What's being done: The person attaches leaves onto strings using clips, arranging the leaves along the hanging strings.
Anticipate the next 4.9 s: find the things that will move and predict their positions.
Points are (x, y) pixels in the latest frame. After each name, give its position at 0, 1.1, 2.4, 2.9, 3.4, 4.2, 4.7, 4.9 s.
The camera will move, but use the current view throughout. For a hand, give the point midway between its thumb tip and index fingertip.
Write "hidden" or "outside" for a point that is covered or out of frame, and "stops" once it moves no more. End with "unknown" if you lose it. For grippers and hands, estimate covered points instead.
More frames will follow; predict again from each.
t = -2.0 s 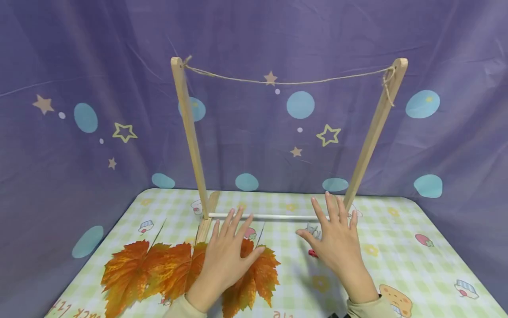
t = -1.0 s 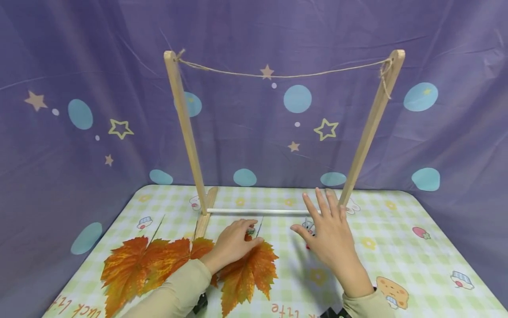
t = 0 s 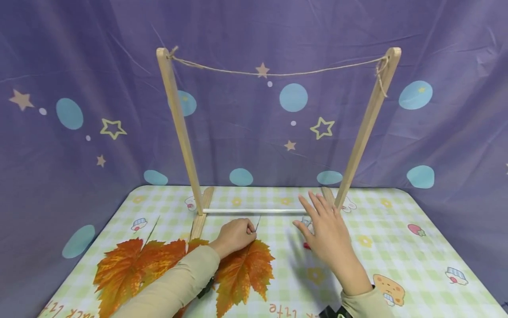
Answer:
orange maple leaf: (245, 269) (229, 261) (214, 214) (214, 198) (209, 174) (210, 150) stops
left hand: (248, 234) (243, 221) (212, 172) (213, 157) (205, 131) (202, 106) stops
right hand: (290, 210) (296, 217) (304, 229) (312, 241) (313, 249) (311, 250) (311, 246) (309, 242)

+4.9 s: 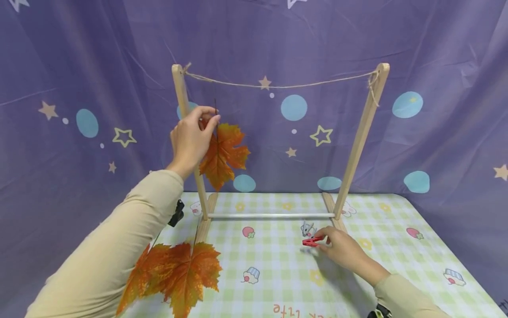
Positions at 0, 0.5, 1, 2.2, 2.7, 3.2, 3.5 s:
red clothespin: (312, 242) (297, 227) (282, 204) (253, 151) (245, 125) (237, 103) (232, 91)
right hand: (310, 243) (294, 226) (277, 202) (249, 152) (241, 125) (233, 101) (229, 88)

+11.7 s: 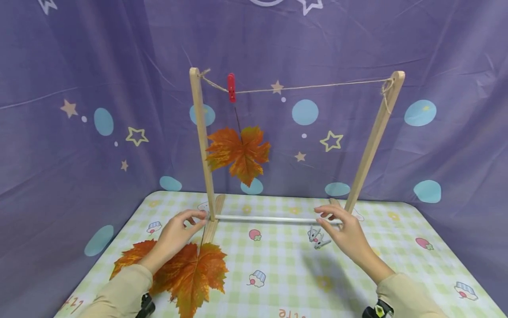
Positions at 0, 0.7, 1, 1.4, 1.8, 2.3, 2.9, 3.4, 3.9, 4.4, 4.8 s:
orange maple leaf: (195, 272) (195, 272) (195, 272) (195, 272) (195, 272) (195, 272) (196, 271) (196, 269) (197, 268) (200, 266) (208, 261)
left hand: (200, 219) (196, 224) (198, 226) (200, 227) (200, 229) (199, 231) (201, 230) (200, 227) (201, 223) (206, 216) (212, 210)
right hand: (311, 215) (316, 229) (316, 232) (317, 235) (316, 236) (315, 241) stops

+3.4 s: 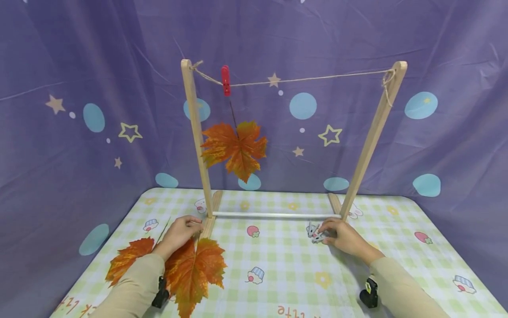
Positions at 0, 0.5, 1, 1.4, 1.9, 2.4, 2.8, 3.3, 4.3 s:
orange maple leaf: (193, 268) (194, 266) (197, 265) (205, 260) (217, 250) (230, 236) (241, 221) (250, 208) (274, 183)
left hand: (197, 224) (198, 221) (202, 214) (209, 208) (219, 202) (232, 191) (240, 180) (246, 170) (269, 142)

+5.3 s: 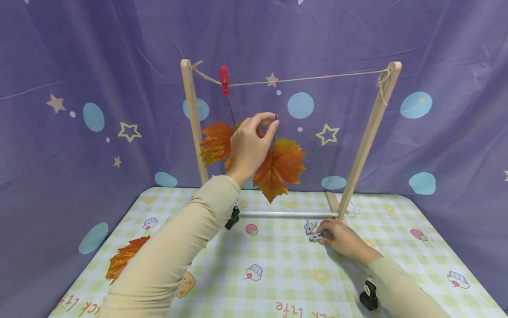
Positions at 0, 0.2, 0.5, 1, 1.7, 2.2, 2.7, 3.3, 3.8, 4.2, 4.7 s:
orange maple leaf: (275, 164) (274, 163) (272, 160) (270, 159) (269, 157) (269, 155) (268, 154) (266, 153) (264, 152) stops
pale gray clothespin: (317, 237) (317, 238) (319, 238) (321, 233) (318, 213) (320, 200) (318, 189) (314, 172) (304, 159) (299, 148) (295, 130)
left hand: (271, 119) (272, 117) (271, 114) (267, 114) (267, 115) (266, 114) (265, 112) (262, 112) (260, 110) stops
right hand: (312, 237) (313, 237) (316, 235) (318, 231) (314, 214) (316, 201) (315, 189) (310, 171) (302, 157) (295, 145) (291, 127)

